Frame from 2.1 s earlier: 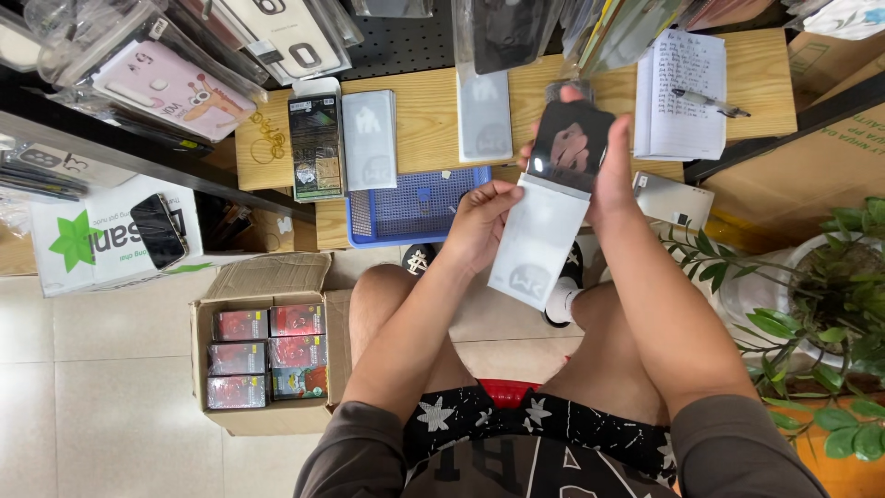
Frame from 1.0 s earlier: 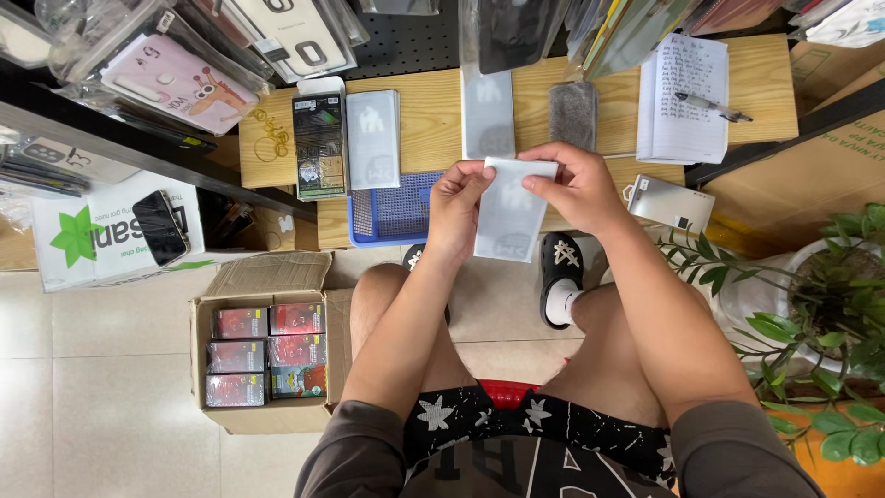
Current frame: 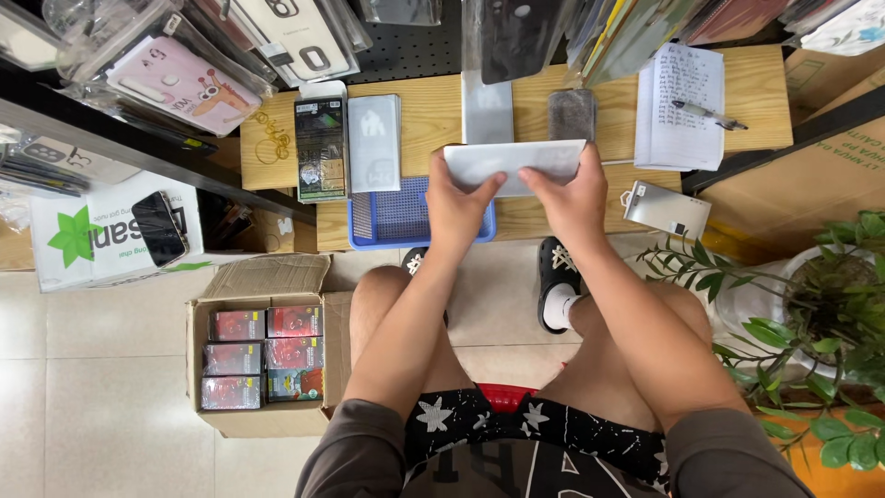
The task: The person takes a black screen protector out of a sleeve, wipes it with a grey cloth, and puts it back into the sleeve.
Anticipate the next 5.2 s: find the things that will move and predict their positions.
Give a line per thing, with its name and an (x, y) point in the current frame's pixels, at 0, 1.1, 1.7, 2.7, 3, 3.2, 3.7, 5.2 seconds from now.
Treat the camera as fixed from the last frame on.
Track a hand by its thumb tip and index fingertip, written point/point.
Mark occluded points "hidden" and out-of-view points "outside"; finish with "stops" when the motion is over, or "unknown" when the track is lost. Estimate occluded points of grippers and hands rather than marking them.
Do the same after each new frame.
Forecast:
white translucent sleeve: (513, 166) (514, 163) (505, 163) (514, 169) (514, 165) (513, 162) (510, 161) (485, 120)
left hand: (504, 178)/(461, 151) (469, 169)/(463, 162) (452, 166)/(435, 133) (502, 179)/(462, 156) (482, 170)/(464, 154) (477, 166)/(470, 151) (468, 165)/(459, 147) (494, 207)/(499, 191)
right hand: (514, 169)/(553, 155) (546, 160)/(557, 150) (536, 170)/(543, 152) (512, 173)/(559, 167) (532, 162)/(555, 151) (546, 162)/(561, 154) (546, 158)/(551, 157) (486, 170)/(485, 151)

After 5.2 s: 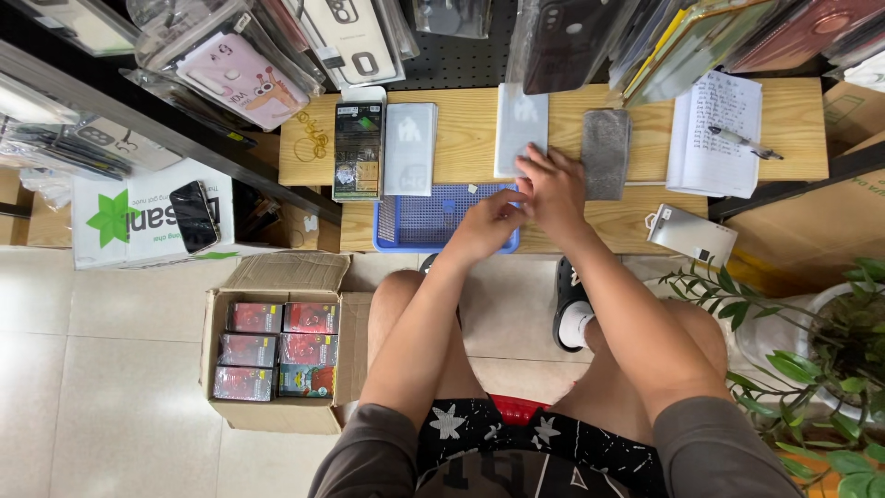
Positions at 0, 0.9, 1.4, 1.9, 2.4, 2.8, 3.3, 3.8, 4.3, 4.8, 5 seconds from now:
white translucent sleeve: (409, 149) (408, 149) (435, 171) (543, 224) (521, 260) (529, 259) (526, 260) (573, 309) (588, 319) (590, 330) (591, 341)
black screen protector: hidden hidden hidden hidden hidden (525, 189) (527, 184) (596, 241) (600, 240) (616, 245) (635, 248)
left hand: (526, 216)/(531, 201) (409, 176)/(405, 199) (438, 196)/(436, 207) (506, 219)/(522, 206) (489, 220)/(557, 225) (495, 229)/(569, 245) (497, 216)/(553, 231) (574, 258)/(596, 271) (596, 266)/(610, 283) (591, 274)/(618, 300) (589, 284)/(622, 318)
right hand: (517, 180)/(518, 161) (591, 273)/(531, 238) (564, 210)/(546, 206) (543, 247)/(532, 246) (511, 281)/(513, 301) (513, 295)/(520, 305) (564, 261)/(554, 259) (602, 230)/(601, 231) (602, 230)/(605, 231) (670, 218)/(611, 189) (721, 199)/(653, 174)

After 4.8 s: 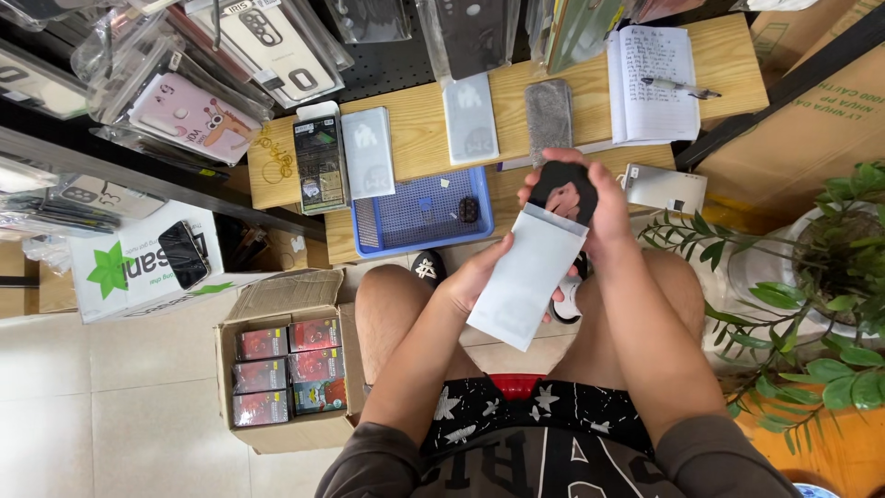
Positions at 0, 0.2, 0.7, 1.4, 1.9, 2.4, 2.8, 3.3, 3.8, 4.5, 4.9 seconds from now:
white translucent sleeve: (527, 277) (530, 287) (520, 288) (506, 245) (491, 237) (484, 231) (428, 208) (451, 211) (494, 234) (430, 201) (453, 212)
black screen protector: (559, 202) (581, 203) (568, 211) (508, 241) (494, 234) (486, 228) (433, 205) (454, 211) (499, 232) (435, 199) (456, 210)
left hand: (530, 229)/(565, 251) (531, 240)/(573, 267) (518, 227)/(566, 245) (472, 198)/(539, 213) (460, 196)/(515, 197) (452, 205)/(493, 206) (400, 192)/(449, 174) (415, 187)/(468, 173) (468, 204)/(508, 207) (393, 178)/(450, 158) (415, 182)/(469, 181)
right hand: (598, 166)/(545, 151) (646, 140)/(585, 130) (643, 139)/(571, 134) (566, 171)/(532, 157) (516, 227)/(517, 164) (493, 254)/(476, 201) (454, 303)/(431, 263) (508, 212)/(509, 213) (501, 227)/(500, 172) (449, 306)/(425, 266) (478, 286)/(449, 244)

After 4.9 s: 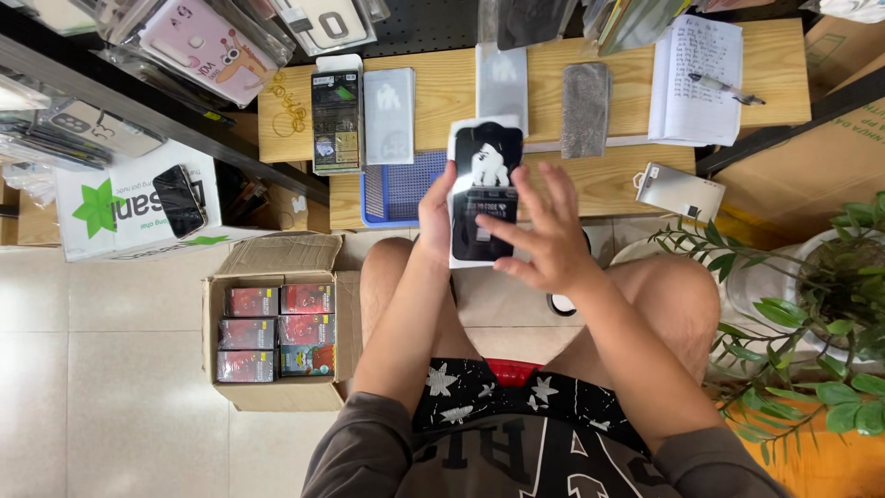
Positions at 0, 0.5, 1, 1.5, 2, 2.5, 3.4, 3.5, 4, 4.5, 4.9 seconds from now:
white translucent sleeve: (483, 192) (508, 208) (493, 207) (522, 233) (519, 223) (519, 217) (464, 173) (453, 164) (455, 175) stops
black screen protector: (485, 191) (510, 205) (497, 200) (527, 233) (524, 220) (522, 215) (472, 173) (458, 164) (461, 172) (458, 176) (452, 176)
left hand: (447, 156)/(503, 161) (484, 170)/(534, 179) (465, 150)/(527, 168) (523, 196)/(549, 209) (506, 180)/(531, 186) (483, 179)/(543, 189) (426, 145)/(491, 137) (410, 141)/(470, 125) (418, 152)/(466, 124) (418, 153)/(475, 131) (400, 149)/(457, 127)
right hand: (500, 273)/(476, 226) (548, 230)/(549, 163) (483, 278)/(464, 233) (546, 225)/(541, 157) (533, 214)/(532, 159) (553, 210)/(558, 149) (531, 241)/(509, 192) (532, 248)/(504, 204) (492, 290)/(467, 245) (485, 280)/(465, 246) (512, 266)/(497, 226)

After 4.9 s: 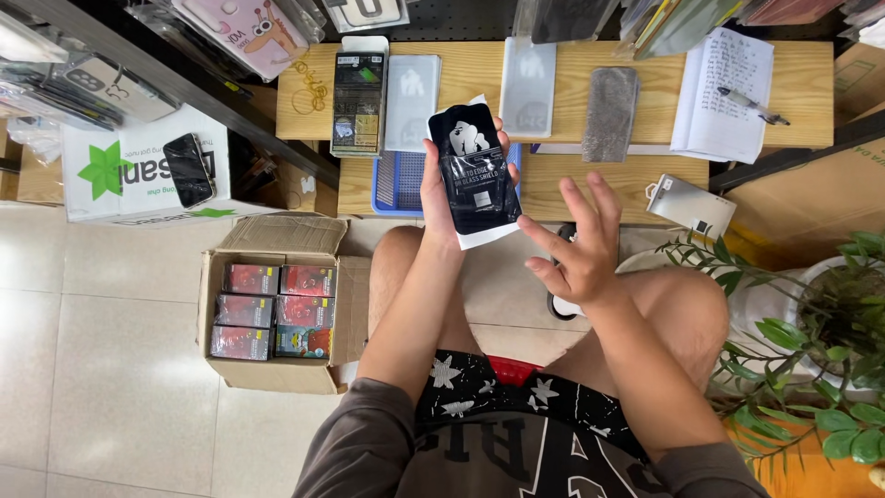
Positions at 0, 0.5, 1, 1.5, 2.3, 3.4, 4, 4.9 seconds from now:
white translucent sleeve: (474, 173) (489, 186) (488, 187) (532, 200) (548, 196) (540, 206) stops
black screen protector: (474, 169) (496, 176) (503, 178) (553, 210) (564, 219) (595, 217) stops
left hand: (425, 136)/(485, 119) (459, 142)/(510, 128) (476, 146)/(493, 124) (557, 236)/(535, 130) (576, 256)/(560, 153) (553, 192)/(558, 151) (547, 183)/(569, 166) (534, 183)/(573, 195)
right hand: (530, 264)/(518, 223) (499, 290)/(486, 247) (510, 293)/(491, 249) (573, 260)/(540, 209) (594, 202)/(593, 152) (661, 173)/(609, 140) (664, 181)/(610, 146) (667, 174)/(613, 143)

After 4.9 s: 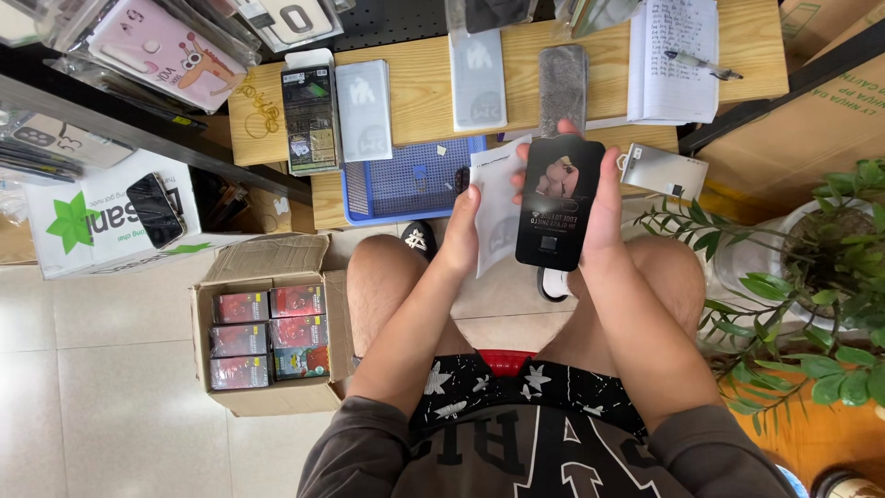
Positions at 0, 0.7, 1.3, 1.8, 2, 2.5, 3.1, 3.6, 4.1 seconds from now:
white translucent sleeve: (498, 203) (519, 168) (478, 180) (458, 108) (460, 98) (475, 107) (496, 136) (436, 85) (454, 94)
black screen protector: (559, 202) (528, 172) (490, 181) (470, 118) (468, 114) (481, 123) (499, 159) (451, 94) (466, 112)
folded grey cloth: (561, 90) (561, 90) (561, 90) (566, 102) (562, 102) (574, 99) (513, 103) (472, 168) (518, 138)
left hand: (485, 179)/(527, 185) (521, 196)/(521, 147) (451, 142)/(507, 134) (423, 81)/(491, 73) (418, 72)/(499, 74) (431, 74)/(516, 83) (475, 105)/(523, 106) (402, 76)/(470, 57) (430, 74)/(476, 63)
right hand: (618, 150)/(563, 125) (526, 176)/(539, 135) (561, 113)/(562, 86) (562, 95)/(590, 71) (551, 97)/(580, 70) (580, 89)/(580, 96) (494, 111)/(487, 92) (454, 185)/(436, 170) (530, 115)/(529, 107)

